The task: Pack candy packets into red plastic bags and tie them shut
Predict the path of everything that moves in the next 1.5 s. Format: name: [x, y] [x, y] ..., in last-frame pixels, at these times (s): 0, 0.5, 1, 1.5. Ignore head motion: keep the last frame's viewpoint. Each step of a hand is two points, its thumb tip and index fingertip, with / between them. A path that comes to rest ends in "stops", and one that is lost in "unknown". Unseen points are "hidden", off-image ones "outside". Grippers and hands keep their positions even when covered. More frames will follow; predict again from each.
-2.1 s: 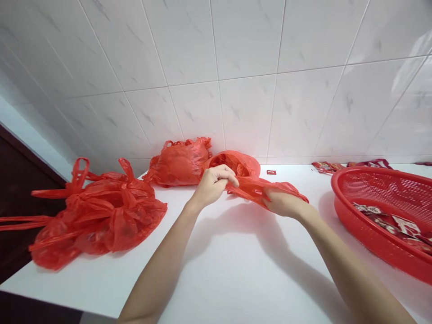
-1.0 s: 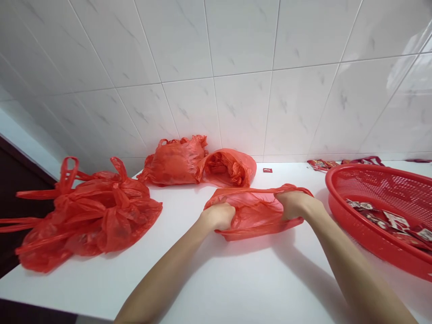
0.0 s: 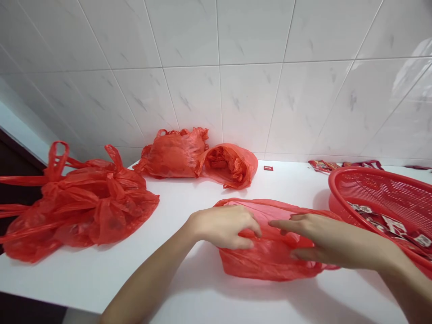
red plastic bag: [269, 241] [265, 245] [277, 237] [277, 235]
right hand: [297, 249]/[276, 233] [286, 255]/[278, 240] [299, 246]/[277, 229] unknown

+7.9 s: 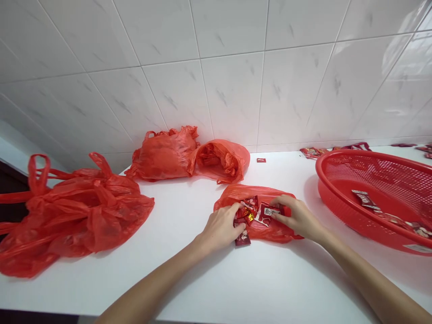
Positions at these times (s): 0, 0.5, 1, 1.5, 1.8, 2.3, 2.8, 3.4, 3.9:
handful of red candy packets: [252, 216] [250, 209] [249, 210] [249, 208] [249, 208] [249, 208] [249, 208] [249, 208] [261, 210]
red and gold candy packet: [249, 217] [252, 214] [250, 215] [248, 206] [255, 210] [257, 215] [257, 207] [260, 208] [248, 199]
left hand: [242, 223]/[245, 213] [249, 205]/[249, 203] [241, 212]/[244, 201] [242, 206]/[237, 193] [249, 218]/[245, 195] [248, 209]/[252, 222] [247, 209]/[257, 210] [248, 212]/[253, 203] [245, 215]/[250, 203]
right hand: [271, 213]/[269, 212] [255, 216]/[255, 219] [258, 217]/[255, 211] [249, 211]/[251, 205] [260, 204]/[257, 201] [262, 199]/[260, 205] [264, 200]/[260, 205] [267, 196]/[265, 206] [265, 212]/[261, 200]

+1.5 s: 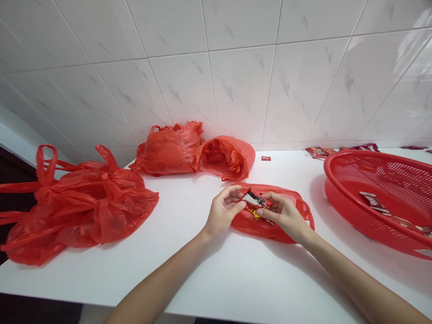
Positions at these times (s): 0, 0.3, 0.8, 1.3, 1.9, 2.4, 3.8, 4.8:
handful of red candy packets: [257, 208] [257, 208] [257, 208] [257, 208] [257, 208] [268, 207] [263, 206] [262, 206]
red and gold candy packet: [254, 203] [261, 208] [264, 212] [264, 204] [267, 206] [254, 197] [253, 212] [255, 209]
left hand: [248, 203]/[243, 190] [255, 215]/[251, 193] [255, 206]/[258, 220] [254, 207]/[263, 208] [255, 209]/[259, 200] [250, 213]/[255, 201] [243, 217]/[254, 200] [256, 208]/[262, 196]
right hand: [256, 209]/[257, 203] [267, 202]/[263, 198] [269, 197]/[266, 203] [271, 198]/[267, 203] [275, 194]/[272, 204] [270, 210]/[266, 198] [275, 207]/[273, 203] [264, 212]/[261, 205]

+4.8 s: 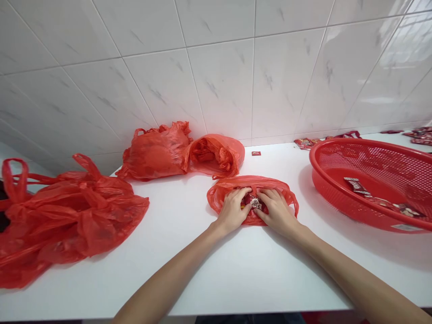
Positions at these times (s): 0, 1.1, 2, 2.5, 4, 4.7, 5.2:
red plastic bag: [252, 200] [252, 200] [243, 200] [237, 181] [226, 204] [233, 204] [238, 193]
handful of red candy packets: [253, 202] [251, 203] [244, 197] hidden hidden hidden hidden
red and gold candy packet: [244, 205] [231, 212] [231, 212] hidden hidden hidden hidden
left hand: [248, 204]/[252, 192] [229, 207]/[238, 187] [203, 193]/[203, 174] [167, 153]/[180, 150] [203, 124]/[199, 104] [225, 113]/[223, 83] [181, 138]/[174, 126]
right hand: [256, 208]/[253, 201] [261, 207]/[258, 185] [274, 197]/[271, 178] [307, 128]/[300, 116] [281, 114]/[261, 92] [241, 160]/[240, 161] [269, 151]/[273, 153]

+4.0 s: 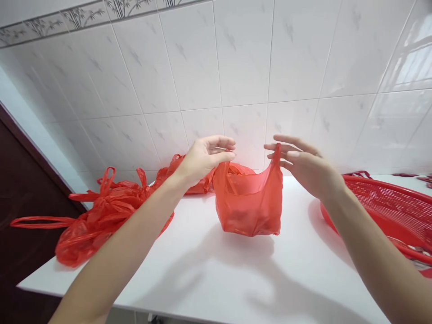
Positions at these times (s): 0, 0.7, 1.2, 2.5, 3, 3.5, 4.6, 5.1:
red plastic bag: [248, 202] [251, 207] [254, 203] [257, 208] [255, 197] [257, 212] stops
left hand: [240, 156]/[237, 145] [250, 150]/[250, 135] [222, 162]/[217, 154] [227, 167]/[230, 175] [231, 159]/[232, 164] [266, 160]/[263, 165] [227, 176]/[229, 171] [243, 173]/[242, 179]
right hand: [280, 154]/[271, 142] [258, 178]/[257, 180] [278, 175]/[281, 178] [287, 157]/[288, 175] [283, 162]/[280, 159] [262, 173]/[257, 161] [273, 165]/[276, 174] [263, 171]/[269, 180]

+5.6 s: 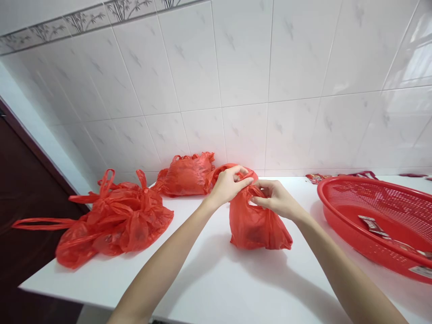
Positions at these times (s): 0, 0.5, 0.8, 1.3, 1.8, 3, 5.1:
red plastic bag: [257, 222] [253, 225] [250, 225] [249, 228] [250, 220] [121, 205] [124, 205]
left hand: [254, 179]/[250, 182] [257, 187]/[254, 202] [251, 176]/[250, 194] [238, 202]/[236, 199] [256, 200]/[255, 196] [127, 185]/[119, 185] [210, 181]/[210, 179]
right hand: [252, 197]/[254, 198] [260, 197]/[256, 192] [251, 199]/[254, 200] [271, 216]/[276, 224] [258, 191]/[262, 195] [261, 217]/[260, 220] [253, 194]/[252, 190]

